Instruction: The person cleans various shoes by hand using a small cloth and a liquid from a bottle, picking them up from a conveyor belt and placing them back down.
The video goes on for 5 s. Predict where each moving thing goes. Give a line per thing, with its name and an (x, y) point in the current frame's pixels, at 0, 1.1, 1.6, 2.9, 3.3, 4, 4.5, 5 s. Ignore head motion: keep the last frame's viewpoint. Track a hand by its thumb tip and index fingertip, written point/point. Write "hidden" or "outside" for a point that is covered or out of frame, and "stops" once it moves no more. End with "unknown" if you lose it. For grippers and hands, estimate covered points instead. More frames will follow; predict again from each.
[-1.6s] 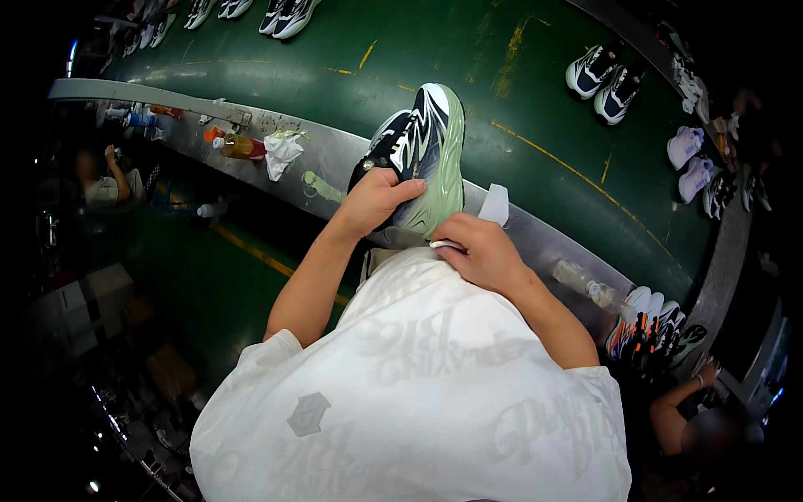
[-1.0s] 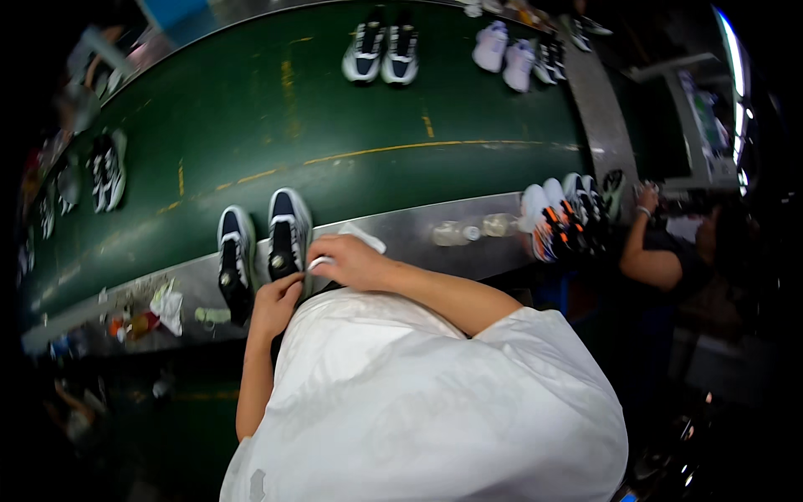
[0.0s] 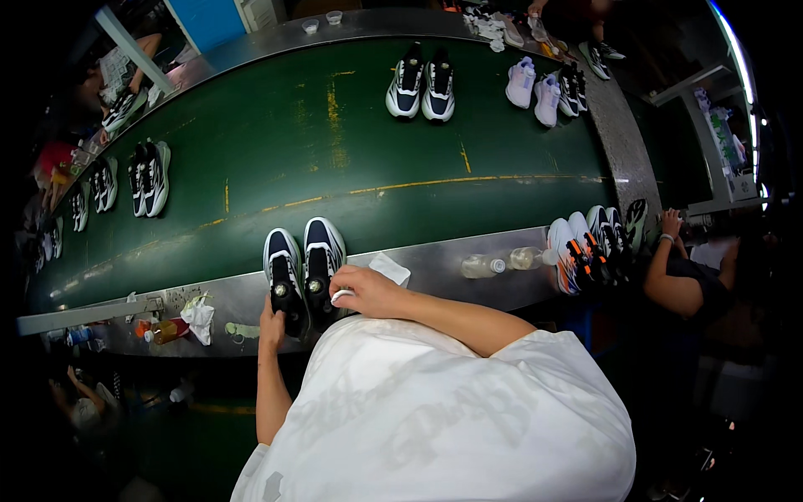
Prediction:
small white cloth: (388, 269) (378, 218) (281, 202) (282, 265) (296, 315) (295, 337) (288, 335) (320, 298)
navy sneaker with green sole: (285, 279) (300, 253) (301, 256) (295, 265) (290, 261) (279, 265) (267, 276) (254, 276)
left hand: (281, 314)/(278, 291) (294, 304)/(292, 247) (305, 318)/(281, 249) (282, 298)/(286, 259) (272, 289)/(285, 265) (260, 288)/(277, 272) (244, 294)/(266, 281) (229, 307)/(249, 277)
right hand: (338, 305)/(337, 298) (373, 213)/(374, 210) (272, 211)/(265, 199) (282, 269)/(274, 264) (299, 317)/(291, 313) (302, 337)/(290, 335) (296, 334)/(287, 334) (331, 302)/(318, 296)

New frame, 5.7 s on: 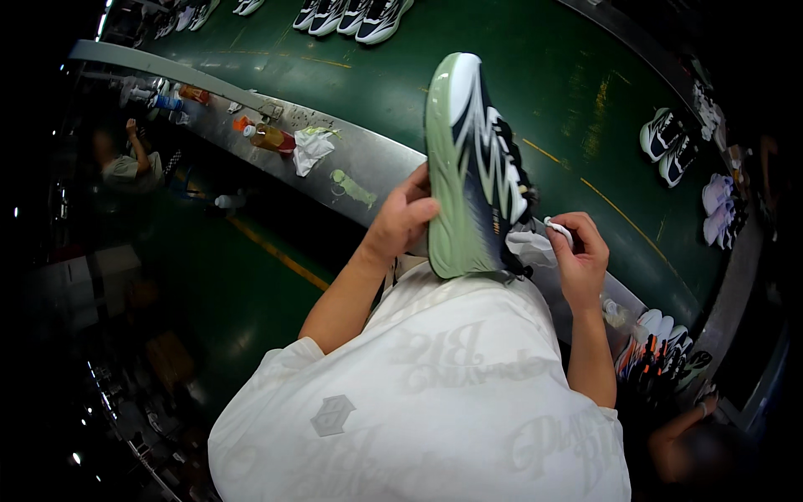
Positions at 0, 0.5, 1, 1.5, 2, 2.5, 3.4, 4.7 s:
small white cloth: (537, 243) (513, 244) (509, 244) (504, 242) (504, 247) (507, 256) (510, 269) (491, 244)
navy sneaker with green sole: (492, 184) (492, 184) (492, 184) (482, 188) (527, 81) (537, 61) stops
navy sneaker with green sole: (474, 169) (418, 177) (431, 169) (425, 170) (522, 127) (575, 82) stops
navy sneaker with green sole: (384, 19) (384, 19) (384, 19) (384, 19) (384, 19) (384, 19) (400, 14) (411, 58)
navy sneaker with green sole: (355, 15) (355, 15) (355, 15) (355, 15) (355, 15) (355, 15) (374, 15) (364, 41)
left hand: (434, 205)/(453, 161) (397, 183)/(416, 189) (417, 243)/(429, 211) (413, 240)/(431, 222) (515, 76)/(526, 84) (578, 25)/(575, 32) (381, 10)/outside (415, 73)/(426, 65)
right hand: (550, 232)/(554, 225) (524, 239)/(525, 240) (520, 245)/(520, 244) (514, 245)/(513, 243) (516, 252)/(516, 250) (519, 263)/(519, 259) (524, 274)/(524, 269) (513, 249)/(515, 243)

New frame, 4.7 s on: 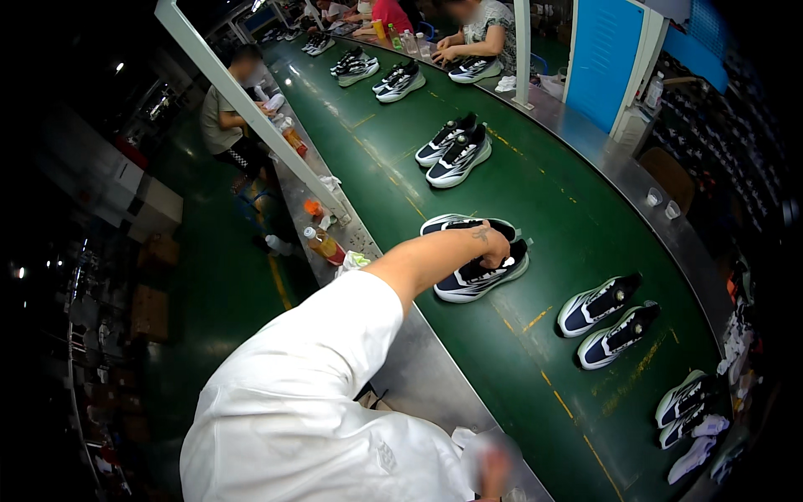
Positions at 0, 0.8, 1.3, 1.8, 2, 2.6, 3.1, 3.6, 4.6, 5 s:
small white cloth: (465, 442) (470, 427) (473, 421) (476, 420) (474, 418) (462, 422) (482, 379) (441, 375) (381, 407) (390, 395)
navy sneaker with green sole: (483, 275) (431, 354) (423, 361) (415, 360) (427, 353) (405, 368) (404, 379) (405, 370) (401, 353) (427, 326)
navy sneaker with green sole: (454, 227) (396, 335) (361, 332) stops
left hand: (485, 265)/(500, 259) (431, 349)/(442, 334) (417, 379)/(421, 352) (423, 367)/(417, 346) (431, 346)/(436, 337) (390, 347)/(417, 345) (381, 366)/(415, 353) (387, 357)/(414, 348) (399, 325)/(419, 330) (426, 311)/(432, 311)
right hand: (481, 454)/(486, 450) (481, 443)/(487, 435) (484, 433)/(489, 430) (485, 427)/(488, 424) (485, 426)/(487, 423) (480, 407)/(484, 406) (477, 367)/(482, 361) (435, 372)/(437, 368) (382, 414)/(379, 408) (388, 399)/(389, 392)

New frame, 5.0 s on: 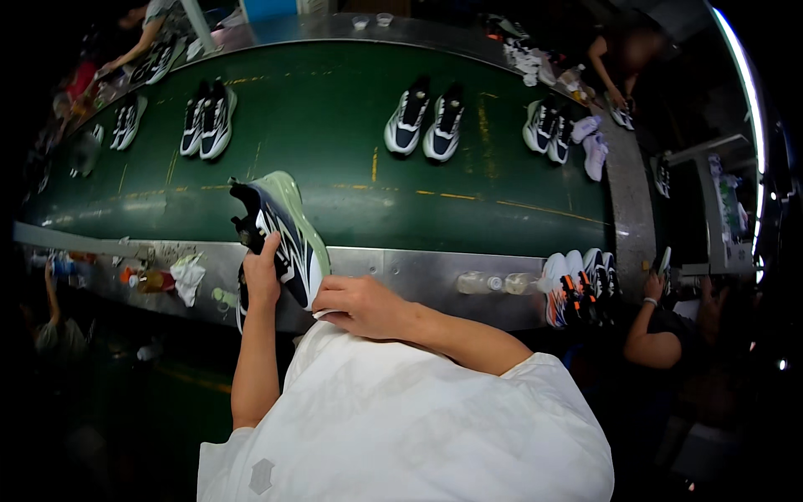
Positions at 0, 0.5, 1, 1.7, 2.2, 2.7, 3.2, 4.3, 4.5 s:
small white cloth: (326, 314) (346, 292) (345, 293) (340, 296) (340, 293) (342, 290) (350, 216) (251, 249) (263, 227)
navy sneaker with green sole: (289, 238) (311, 266) stops
navy sneaker with green sole: (246, 289) (246, 289) (259, 291) (287, 289) (181, 256) (222, 251) (279, 236) stops
left hand: (277, 236)/(281, 234) (274, 262)/(268, 254) (253, 283)/(253, 282) (283, 301)/(292, 281) (194, 297)/(217, 246) (238, 318)/(240, 247) (304, 325)/(253, 242) (300, 321)/(250, 241) (297, 317)/(250, 237)
right hand: (329, 319)/(323, 312) (343, 298)/(340, 289) (343, 298)/(340, 292) (338, 300)/(334, 294) (335, 297)/(333, 292) (338, 292)/(335, 286) (342, 217)/(342, 209) (256, 250)/(248, 246) (261, 231)/(255, 224)

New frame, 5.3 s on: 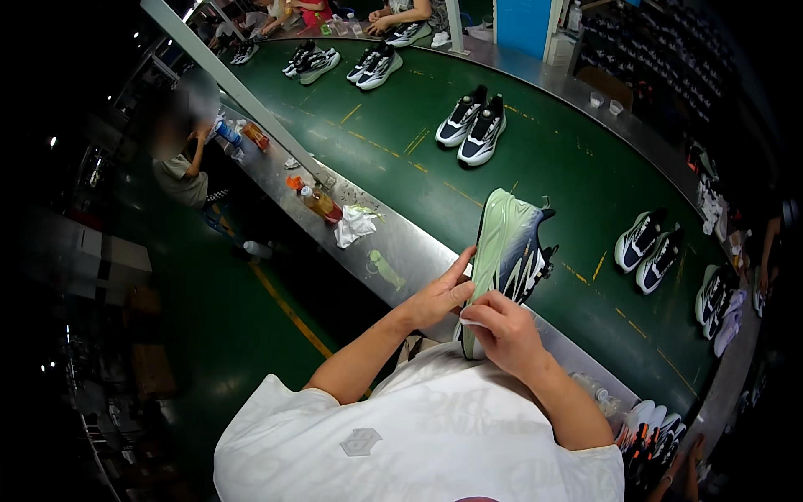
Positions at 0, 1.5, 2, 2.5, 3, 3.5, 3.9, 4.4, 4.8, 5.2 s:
small white cloth: (472, 320) (512, 337) (504, 341) (497, 344) (497, 349) (493, 348) (490, 338) (526, 368) (555, 427) (580, 412)
navy sneaker with green sole: (503, 301) (503, 301) (491, 302) (572, 178) (578, 185) stops
navy sneaker with green sole: (506, 261) (445, 293) (453, 296) (540, 180) stops
navy sneaker with green sole: (482, 132) (482, 132) (482, 132) (482, 132) (495, 136) (492, 144) (492, 190) (471, 294) (464, 296) (461, 293)
navy sneaker with green sole: (460, 118) (460, 118) (460, 118) (460, 118) (476, 127) (473, 133) (481, 187) (467, 296) (461, 292) (449, 287)
left hand: (473, 284)/(473, 251) (458, 286)/(477, 260) (480, 287)/(494, 281) (552, 164)/(561, 160) (480, 141)/(494, 117) (490, 144)/(478, 126) (472, 178)/(472, 157) (458, 291)/(462, 262) (458, 291)/(462, 257) (453, 288)/(458, 256)
right hand: (473, 325)/(469, 317) (526, 353)/(527, 350) (517, 354)/(518, 352) (513, 358)/(515, 356) (512, 361)/(514, 360) (508, 359)/(510, 359) (505, 346)/(507, 343) (541, 382)/(545, 381) (615, 420)/(619, 422) (614, 399)/(618, 402)

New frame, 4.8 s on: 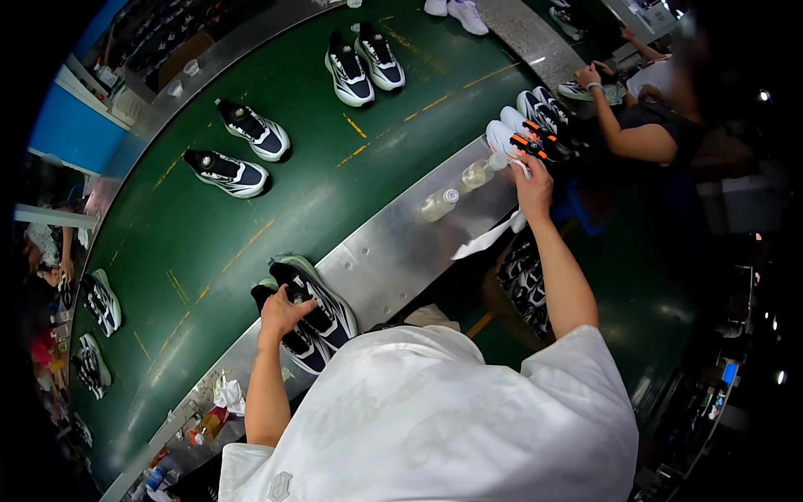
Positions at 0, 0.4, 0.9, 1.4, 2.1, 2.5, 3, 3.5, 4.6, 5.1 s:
small white cloth: (494, 233) (488, 199) (484, 187) (493, 195) (503, 191) (492, 177) (504, 185) (452, 241) (232, 245) (236, 232)
navy sneaker with green sole: (319, 301) (316, 300) (309, 300) (304, 301) (304, 306) (301, 302) (303, 309) (234, 296) (280, 309) (283, 303)
navy sneaker with green sole: (294, 334) (285, 345) (309, 343) (343, 344) (350, 359) (350, 359) (350, 359) (350, 359) hidden hidden
small clear plastic bottle: (481, 172) (481, 172) (474, 172) (502, 161) (482, 164) (484, 175) (495, 177) (535, 172) hidden hidden
left hand: (314, 303)/(284, 285) (310, 307)/(282, 288) (307, 308)/(282, 294) (304, 310)/(277, 300) (305, 312)/(269, 295) (315, 306)/(274, 299) (306, 306)/(277, 306) (218, 322)/(191, 308) (275, 350)/(235, 336) (274, 344)/(240, 328)
right hand: (513, 165)/(518, 161) (489, 159)/(494, 155) (475, 167)/(487, 157) (497, 154)/(509, 151) (512, 153)/(519, 150) (486, 171)/(491, 157) (500, 168)/(500, 156) (443, 252)/(438, 240) (232, 258)/(214, 256) (228, 242)/(214, 235)

